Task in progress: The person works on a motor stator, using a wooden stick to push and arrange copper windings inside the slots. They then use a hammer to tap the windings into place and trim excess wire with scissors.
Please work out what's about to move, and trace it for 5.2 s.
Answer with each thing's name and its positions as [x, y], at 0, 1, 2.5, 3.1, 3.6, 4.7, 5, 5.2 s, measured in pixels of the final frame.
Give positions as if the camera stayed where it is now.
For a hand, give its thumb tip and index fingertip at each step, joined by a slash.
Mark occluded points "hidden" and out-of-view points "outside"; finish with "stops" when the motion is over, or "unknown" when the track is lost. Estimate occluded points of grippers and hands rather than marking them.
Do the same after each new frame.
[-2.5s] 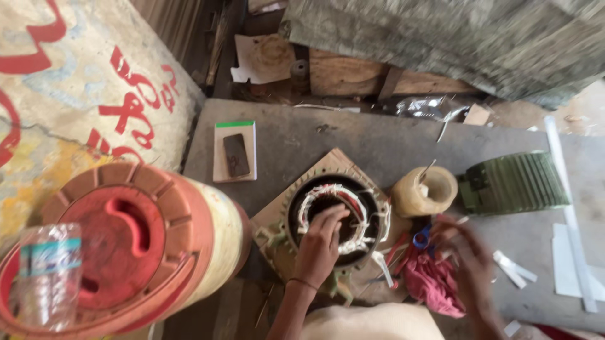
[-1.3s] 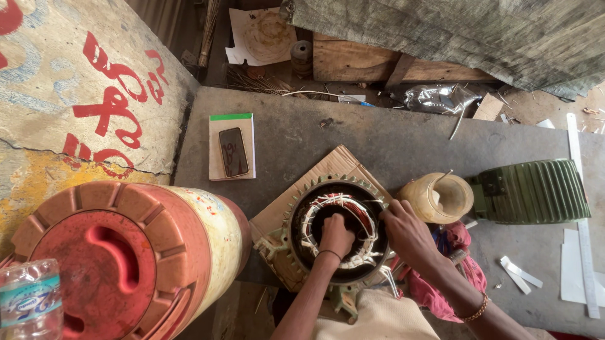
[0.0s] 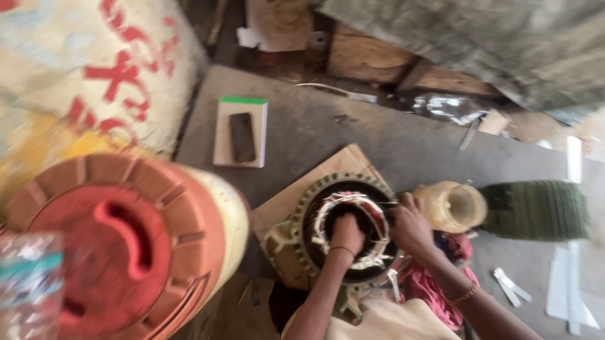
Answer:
white-sleeved copper lead wire: [386, 203] [417, 231] [360, 200] [359, 209] [368, 227] [367, 218] stops
left hand: [360, 230]/[355, 221] [346, 224]/[343, 226] [378, 232]/[379, 213] [357, 222]/[344, 223] [363, 219]/[346, 220] [363, 220]/[344, 217] [362, 212]/[342, 216] [359, 209]/[347, 214]
right hand: [392, 227]/[386, 213] [431, 235]/[432, 217] [367, 208]/[363, 218] [368, 230]/[373, 209] [389, 236]/[390, 230] [373, 229]/[381, 220] [372, 225]/[383, 221] [370, 222]/[383, 219]

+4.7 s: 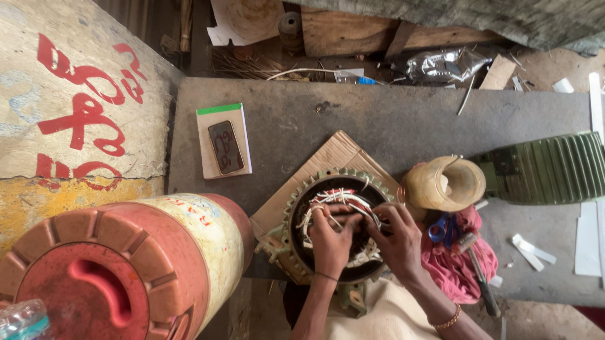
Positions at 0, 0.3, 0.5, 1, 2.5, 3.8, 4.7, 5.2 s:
white-sleeved copper lead wire: [359, 211] [359, 208] [359, 206] [363, 202] [415, 208] [431, 227] [428, 231] [436, 212]
left hand: [356, 213]/[335, 213] [355, 204]/[335, 211] [352, 201]/[339, 209] [355, 188]/[351, 212] [341, 226]/[343, 219] [369, 171]/[353, 169] [348, 179]/[346, 187] [338, 200]/[350, 195]
right hand: [367, 220]/[374, 210] [366, 216]/[378, 211] [364, 213]/[378, 208] [366, 213]/[375, 202] [498, 167]/[483, 174] [504, 191]/[482, 179] [501, 196]/[479, 184] [535, 176]/[513, 165]

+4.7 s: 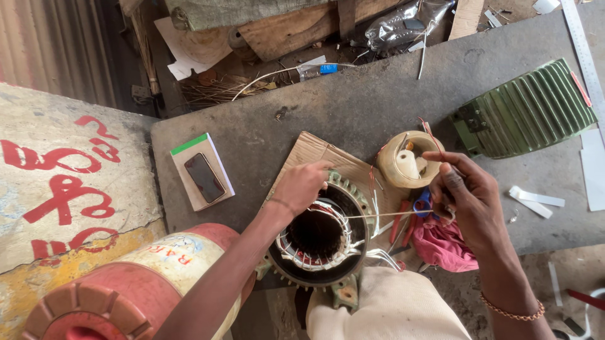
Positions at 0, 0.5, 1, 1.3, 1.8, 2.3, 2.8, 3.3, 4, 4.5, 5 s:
white-sleeved copper lead wire: [397, 213] [392, 197] [363, 196] [364, 195] [374, 200] [366, 183] stops
left hand: [318, 177]/[318, 185] [307, 204]/[317, 196] [309, 186]/[303, 188] [316, 167]/[319, 180] [331, 179]/[322, 186] [298, 221]/[295, 214] [327, 225]/[326, 219] [333, 207]/[332, 199] [335, 193]/[336, 193] [337, 194]/[336, 193] [330, 212]/[333, 201]
right hand: [446, 167]/[427, 158] [463, 143]/[441, 136] [400, 143]/[372, 152] [395, 141]/[368, 149] [428, 145]/[399, 150] [445, 147]/[450, 143] [384, 189]/[383, 176] [384, 186]/[379, 171] [376, 185]/[373, 175] [380, 211]/[381, 202] [345, 213]/[349, 208]

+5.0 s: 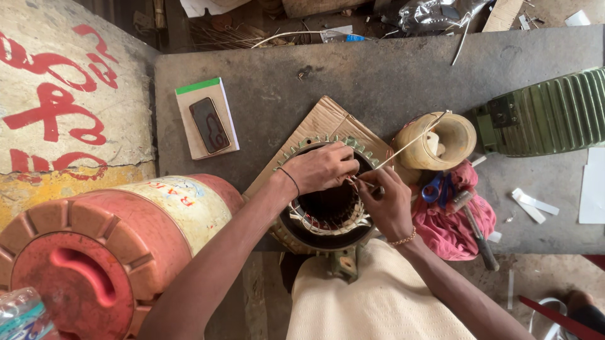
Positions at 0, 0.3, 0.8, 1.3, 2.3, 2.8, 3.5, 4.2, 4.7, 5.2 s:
blue-handled scissors: [434, 191] [434, 191] [434, 191] [434, 191] [434, 191] [434, 191] [441, 184] [432, 188] [434, 241] [379, 215]
left hand: [341, 181]/[348, 170] [342, 173]/[346, 164] [344, 172]/[351, 161] [346, 173]/[350, 162] [344, 171]/[347, 163] [356, 177]/[352, 172] stops
right hand: [359, 184]/[363, 179] [358, 180]/[364, 178] [359, 179]/[362, 171] [360, 179]/[362, 171] [359, 181]/[361, 176] [428, 198]/[430, 191] [426, 184]/[455, 168] [419, 187]/[450, 180] [439, 259]/[421, 243] [388, 226]/[373, 221]

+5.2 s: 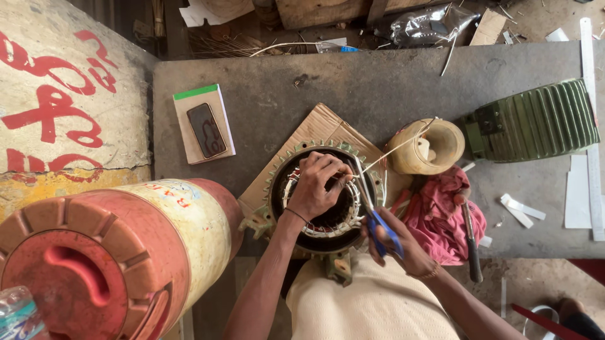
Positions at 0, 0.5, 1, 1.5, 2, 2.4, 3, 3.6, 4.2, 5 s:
blue-handled scissors: [373, 215] [369, 209] [419, 234] [410, 237] stops
white-sleeved copper lead wire: [394, 148] [394, 148] [394, 148] [398, 149] [399, 157] [390, 153] [386, 149] [393, 171] [367, 200] [376, 177]
left hand: [352, 177]/[347, 175] [350, 179]/[347, 176] [340, 180]/[349, 176] [339, 177]/[349, 171] [332, 183]/[348, 180] [347, 196]/[350, 181] [351, 185]/[347, 181] [350, 188]/[349, 177] [368, 223]/[366, 204] [347, 205]/[348, 200]
right hand: [382, 229]/[367, 224] [363, 221]/[364, 216] [421, 250]/[426, 232] [357, 187]/[354, 173] [358, 196]/[361, 190] [355, 184]/[349, 177] [399, 154]/[383, 152] [450, 105]/[439, 87] [414, 224]/[409, 218] [400, 172]/[400, 165]

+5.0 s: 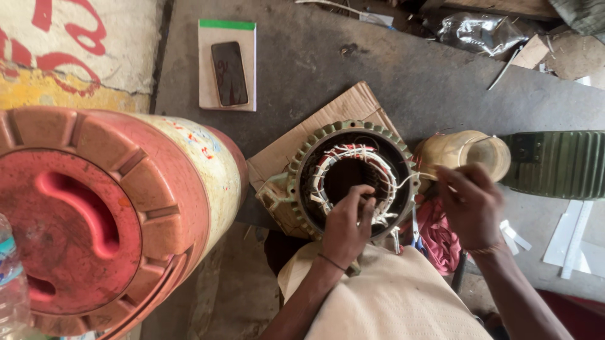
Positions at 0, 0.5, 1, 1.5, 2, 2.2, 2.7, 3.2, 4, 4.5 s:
white-sleeved copper lead wire: [412, 177] [400, 180] [404, 180] [408, 181] [412, 182] [414, 181] [407, 183] hidden hidden hidden
left hand: [373, 198]/[371, 191] [359, 196]/[360, 188] [361, 197]/[360, 188] [366, 199]/[366, 192] [369, 200]/[370, 193] [368, 201]/[369, 194] [369, 192]/[370, 186] [363, 198]/[364, 192] [369, 195]/[369, 190] [368, 172]/[368, 179]
right hand: [437, 178]/[439, 171] [406, 172]/[401, 159] [402, 167]/[404, 162] [408, 166]/[405, 159] [408, 162]/[404, 156] [409, 161]/[404, 155] [404, 162]/[400, 156] [399, 174]/[395, 181] [396, 185]/[388, 179] [396, 166]/[389, 172]

